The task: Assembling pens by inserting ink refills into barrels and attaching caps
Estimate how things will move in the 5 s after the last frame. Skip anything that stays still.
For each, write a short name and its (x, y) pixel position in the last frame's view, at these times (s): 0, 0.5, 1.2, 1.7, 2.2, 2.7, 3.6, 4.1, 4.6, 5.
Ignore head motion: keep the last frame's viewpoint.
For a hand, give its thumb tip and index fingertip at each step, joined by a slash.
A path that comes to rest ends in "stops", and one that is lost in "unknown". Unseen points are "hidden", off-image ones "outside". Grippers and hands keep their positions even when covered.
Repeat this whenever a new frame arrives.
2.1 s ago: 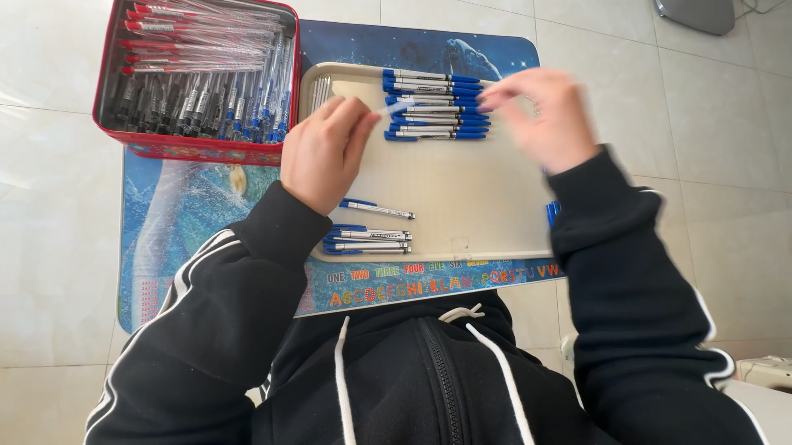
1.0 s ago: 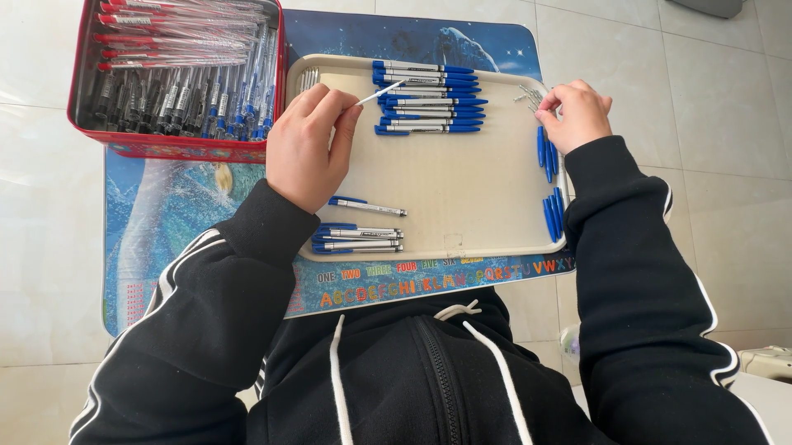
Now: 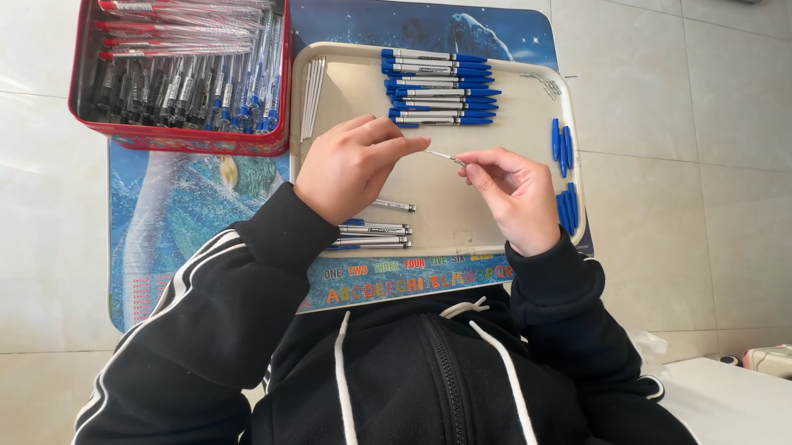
white ink refill: (428, 152) (426, 166) (426, 160) (411, 149) (417, 161) (445, 134) hidden hidden hidden hidden
small metal spring: (455, 161) (451, 170) (447, 166) (430, 154) hidden hidden hidden hidden hidden hidden
blue pen grip tip: (562, 214) (562, 214) (522, 224) (460, 166) (444, 171) (472, 155) (460, 172) (453, 183) (457, 175) (458, 181)
white pen barrel with blue clip: (386, 204) (386, 204) (386, 204) (386, 204) (386, 204) (387, 201) (405, 164) (407, 178) stops
left hand: (394, 144)/(424, 142) (408, 161)/(422, 165) (403, 156)/(416, 158) (390, 145)/(403, 146) (402, 157)/(420, 160) (398, 198)/(395, 182) (415, 170)/(412, 164) (423, 176)/(426, 178) (419, 174)/(419, 171) (422, 176)/(423, 177)
right hand: (464, 166)/(456, 158) (449, 180)/(447, 164) (525, 228)/(528, 227) (459, 168)/(453, 156) (446, 174)/(437, 162) (467, 160)/(461, 146) (447, 174)/(442, 164) (449, 177)/(439, 166) (442, 179)/(441, 172) (445, 177)/(440, 181)

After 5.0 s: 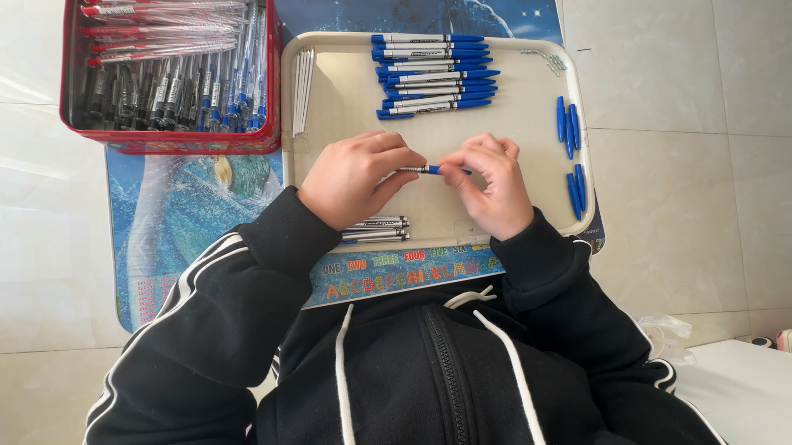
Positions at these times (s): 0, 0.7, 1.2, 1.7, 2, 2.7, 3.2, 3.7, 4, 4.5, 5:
blue pen grip tip: (447, 171) (457, 166) (446, 170) (446, 168) (459, 117) (472, 108) (480, 102) stops
white pen barrel with blue clip: (396, 169) (401, 159) (382, 148) (381, 146) (400, 125) (417, 129) stops
white ink refill: hidden hidden hidden hidden hidden hidden hidden hidden (330, 117) (349, 173) (415, 140)
left hand: (416, 166)/(417, 167) (419, 164)/(404, 150) (329, 102)/(417, 117) (311, 102)/(422, 116) (333, 97)/(380, 86) (208, 58)/(266, 48) (197, 59)/(255, 49) (202, 60)/(256, 50) (202, 56)/(257, 49) (247, 49)/(293, 69) (389, 124)/(363, 142)
right hand: (440, 166)/(436, 170) (445, 163)/(440, 165) (431, 172)/(430, 163) (431, 169)/(431, 158) (447, 119)/(442, 115) (383, 80)/(370, 79) (334, 105)/(305, 87) (334, 111)/(319, 105) (335, 122)/(329, 114) (368, 176)/(361, 158) (443, 138)/(430, 145)

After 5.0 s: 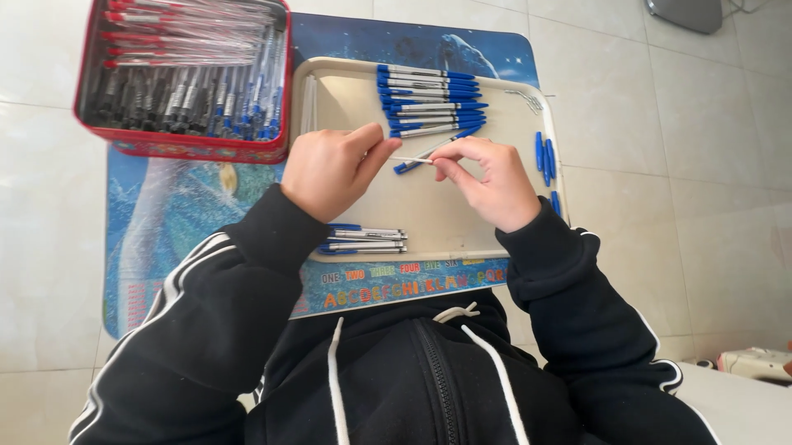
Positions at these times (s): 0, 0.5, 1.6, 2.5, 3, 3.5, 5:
white ink refill: (413, 159) (398, 142) (416, 162) (412, 168) (411, 160) (411, 169) (428, 158)
small metal spring: hidden (531, 101) (447, 150) (435, 163) (433, 155) (432, 173) hidden
blue pen grip tip: (551, 215) (551, 215) (551, 215) (551, 215) (551, 214) (463, 185) (466, 174)
left hand: (391, 144)/(365, 159) (390, 145)/(383, 147) (403, 167)/(403, 167) (403, 170)/(405, 170) (399, 167)/(404, 163) (401, 167)/(402, 169) (406, 172)/(400, 160)
right hand: (439, 160)/(427, 165) (537, 107)/(537, 108) (457, 150)/(450, 147) (440, 163)/(434, 157) (551, 213)/(557, 212) (450, 185)/(453, 181) (454, 179)/(451, 167)

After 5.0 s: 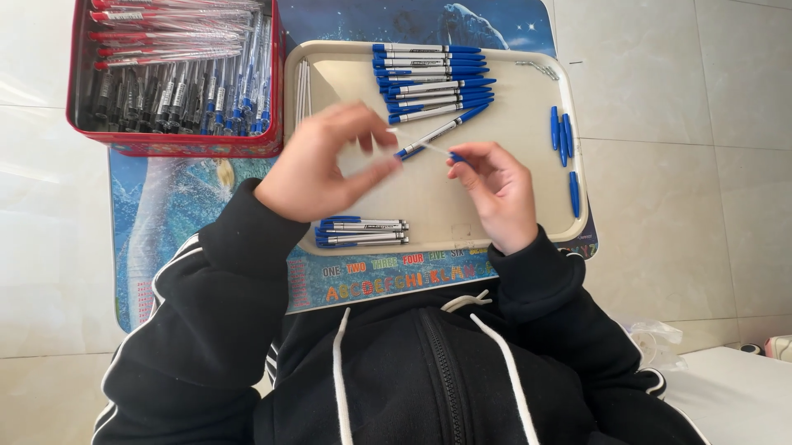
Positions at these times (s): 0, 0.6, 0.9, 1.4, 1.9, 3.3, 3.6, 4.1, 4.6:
white ink refill: (426, 145) (442, 152) (437, 156) hidden hidden hidden hidden hidden hidden
blue pen grip tip: (464, 161) (481, 162) (477, 164) (449, 183) (443, 192) (443, 187) stops
white pen barrel with blue clip: (365, 221) (377, 212) (371, 167) (387, 176) (390, 188) (389, 184) (389, 184) (394, 180) (397, 169)
left hand: (397, 162)/(391, 149) (392, 219)/(385, 208) (386, 172)/(385, 165) (408, 180)/(409, 175) (419, 191)/(423, 188) (414, 191)/(411, 183) (414, 191)/(412, 185) (423, 183)/(403, 183) (355, 121)/(425, 145)
right hand: (454, 165)/(451, 152) (473, 159)/(465, 148) (465, 161)/(459, 150) (430, 186)/(426, 171) (422, 197)/(429, 179) (432, 181)/(431, 192) (435, 179)/(430, 198) (440, 180)/(431, 187) (433, 190)/(437, 177)

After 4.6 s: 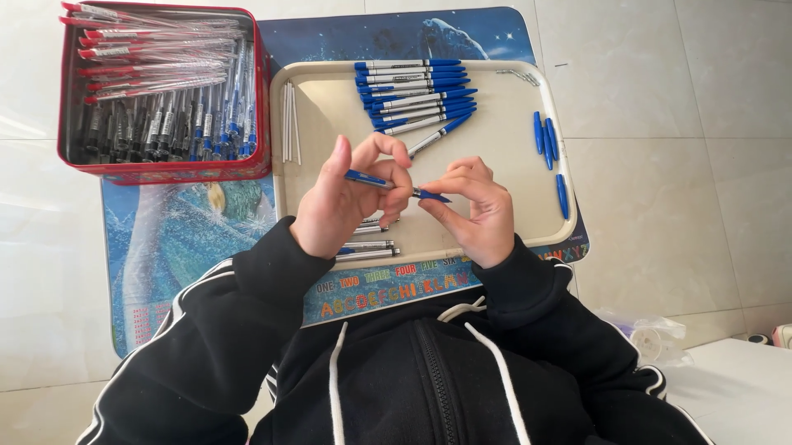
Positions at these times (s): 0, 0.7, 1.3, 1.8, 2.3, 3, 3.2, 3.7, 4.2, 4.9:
blue pen grip tip: (433, 195) (439, 167) (452, 147) (462, 131) stops
white pen barrel with blue clip: (380, 183) (389, 172) (406, 147) stops
white ink refill: hidden hidden hidden hidden (333, 132) (339, 108) (339, 114) (343, 110) (411, 173) (406, 173)
left hand: (335, 140)/(407, 158) (360, 147)/(403, 152) (236, 86)/(270, 93) (222, 90)/(254, 95) (277, 96)/(291, 122) (335, 119)/(343, 145) (334, 117)/(343, 144) (338, 119)/(346, 144) (394, 184)/(410, 174) (396, 184)/(414, 162)
right hand: (419, 201)/(422, 188) (424, 169)/(419, 161) (419, 117)/(412, 108) (303, 147)/(303, 147) (316, 171)/(328, 177) (512, 68)/(508, 67) (506, 70)/(508, 66) (522, 80)/(493, 78) (444, 131)/(436, 125) (433, 146)/(427, 135)

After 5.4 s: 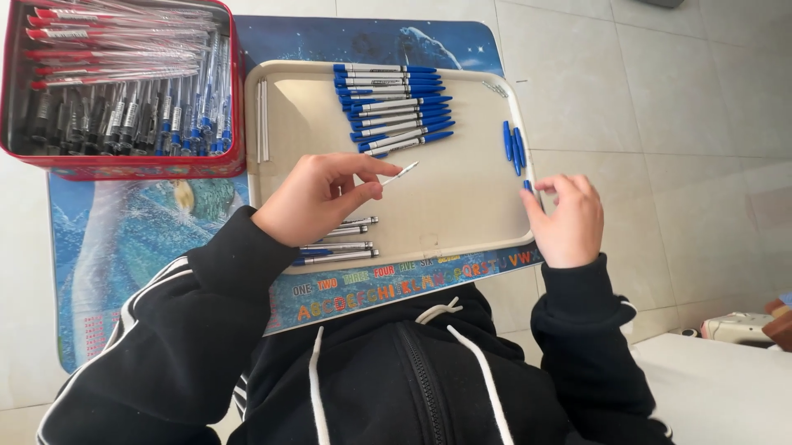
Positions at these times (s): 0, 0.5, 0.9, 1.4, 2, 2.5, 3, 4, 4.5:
white ink refill: (390, 180) (375, 183) (372, 181) (378, 177) (385, 172) (379, 176) hidden hidden hidden
small metal spring: (410, 167) (396, 180) (393, 179) hidden hidden hidden hidden hidden hidden
blue pen grip tip: (530, 193) (430, 188) (414, 182) (395, 193) (419, 177) (419, 179) (412, 196) stops
white pen barrel with blue clip: (353, 222) (353, 222) (353, 222) (353, 222) (351, 201) (333, 173) (361, 196) stops
left hand: (375, 187)/(396, 171) (360, 177)/(377, 181) (354, 179)/(372, 182) (372, 189)/(382, 193) (368, 205)/(360, 199) (353, 176)/(347, 173) (385, 196)/(385, 194) stops
right hand: (525, 192)/(538, 189) (433, 191)/(426, 181) (421, 182)/(412, 175) (402, 193)/(393, 186) (419, 179)/(411, 167) (420, 180)/(410, 169) (404, 198)/(396, 171) (398, 199)/(398, 189) (400, 198)/(399, 204)

